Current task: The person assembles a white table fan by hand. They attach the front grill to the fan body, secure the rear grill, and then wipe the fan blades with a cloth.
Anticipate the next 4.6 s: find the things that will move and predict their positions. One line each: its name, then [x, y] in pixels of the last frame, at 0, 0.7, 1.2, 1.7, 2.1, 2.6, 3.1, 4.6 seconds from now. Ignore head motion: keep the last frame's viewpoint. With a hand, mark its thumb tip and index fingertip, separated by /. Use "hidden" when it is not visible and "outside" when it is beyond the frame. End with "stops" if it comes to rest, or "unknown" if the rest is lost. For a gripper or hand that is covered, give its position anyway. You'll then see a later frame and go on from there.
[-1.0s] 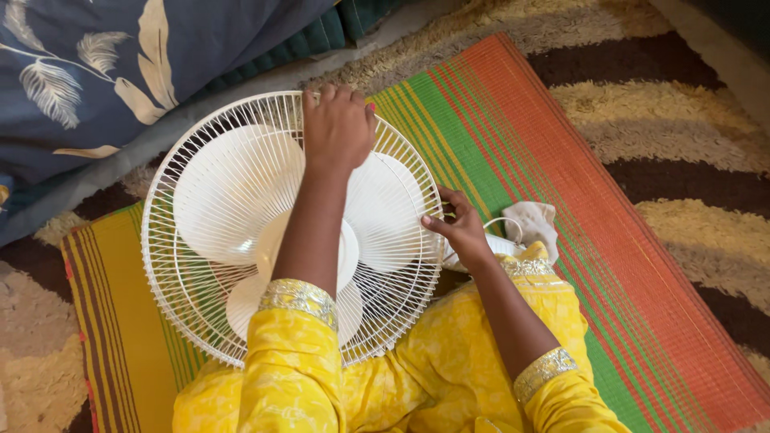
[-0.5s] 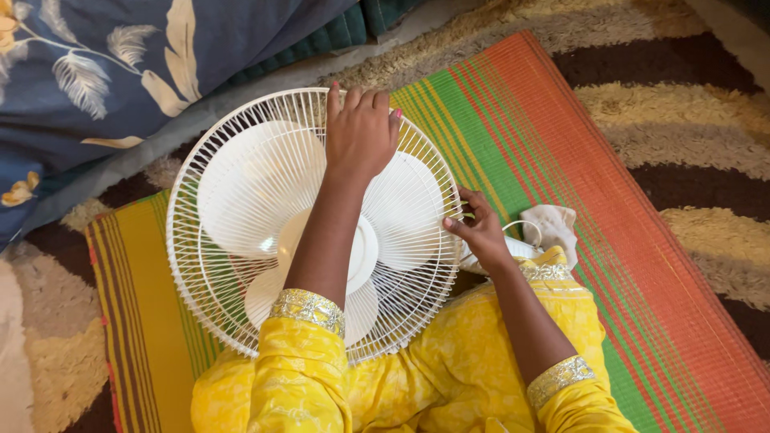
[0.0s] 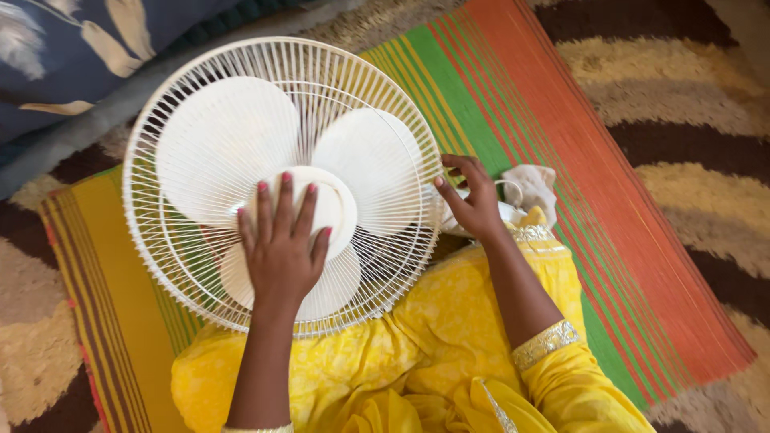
white table fan: [298, 202] [292, 196] [294, 194] [290, 198] [255, 221] stops
off-white cleaning cloth: [531, 192] [515, 176] [515, 186] [539, 157] [332, 256] [287, 280] [314, 296] [299, 332]
left hand: [327, 228]/[312, 188] [176, 272]/[155, 254] [199, 262]/[146, 250] [202, 264]/[149, 254] [270, 297]/[245, 273] [296, 293]/[302, 271] [304, 302]/[300, 281] [319, 330]/[291, 313]
right hand: [436, 181]/[446, 157] [506, 172]/[520, 156] [507, 181]/[514, 177] [569, 163]/[584, 164] [369, 246]/[366, 243] [293, 347]/[281, 303] [338, 297]/[339, 275] [308, 350]/[291, 319]

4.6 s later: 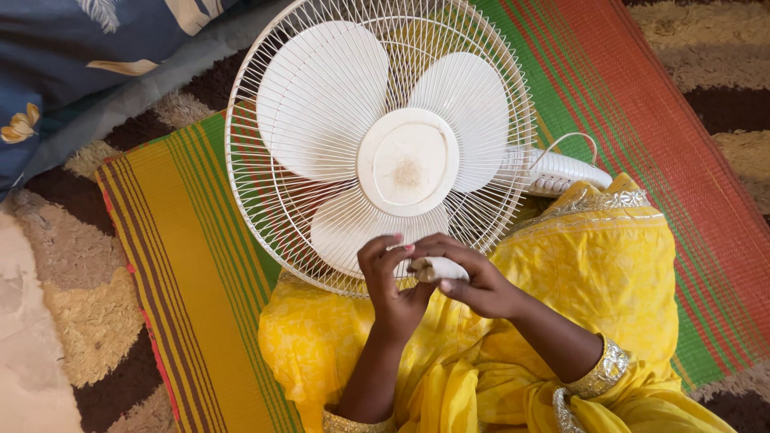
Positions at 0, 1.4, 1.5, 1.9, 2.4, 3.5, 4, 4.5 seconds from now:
white table fan: [399, 156] [393, 143] [391, 139] [394, 136] [401, 137] [404, 135] [401, 138] [400, 141]
off-white cleaning cloth: [433, 267] [388, 122] [387, 119] [379, 161] [396, 192] [444, 145] [426, 105] [410, 104]
left hand: [442, 268]/[418, 250] [384, 207]/[351, 179] [383, 205]/[350, 179] [385, 204]/[352, 178] [411, 216]/[363, 178] stops
right hand: [442, 285]/[414, 258] [392, 140]/[383, 131] [394, 140]/[382, 132] [380, 184]/[369, 173] [400, 222]/[384, 206] [449, 160]/[439, 155] [434, 121]/[422, 107] [410, 122]/[397, 105]

